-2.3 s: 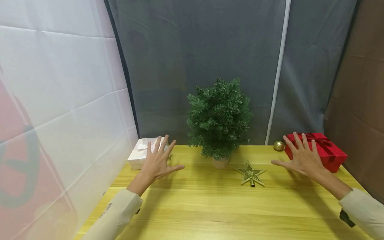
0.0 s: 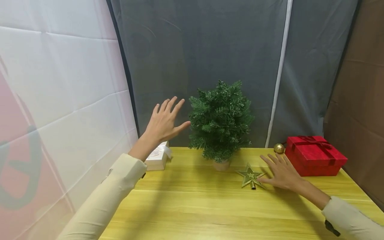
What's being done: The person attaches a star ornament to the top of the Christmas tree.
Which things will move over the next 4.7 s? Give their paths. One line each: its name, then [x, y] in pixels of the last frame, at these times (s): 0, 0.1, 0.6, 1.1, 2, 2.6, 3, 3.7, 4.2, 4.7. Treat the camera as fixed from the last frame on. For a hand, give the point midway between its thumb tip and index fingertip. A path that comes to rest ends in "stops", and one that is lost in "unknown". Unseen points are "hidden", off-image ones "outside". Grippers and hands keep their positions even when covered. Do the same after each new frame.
gold star tree topper: [251, 177] [251, 177] [251, 177] [251, 175] [256, 173] [262, 168] [269, 157] [278, 135] [277, 116] [277, 93]
right hand: [250, 167] [249, 168] [246, 175] [246, 177] [252, 171] [262, 163] [269, 154] [280, 133] [280, 113] [281, 91]

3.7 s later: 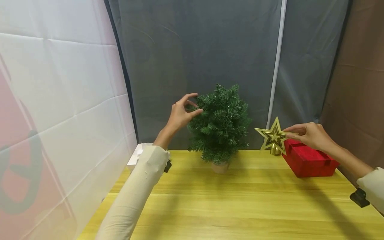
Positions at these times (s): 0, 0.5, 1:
gold star tree topper: [275, 137] [274, 119] [273, 95]
right hand: [276, 134] [277, 115] [276, 94]

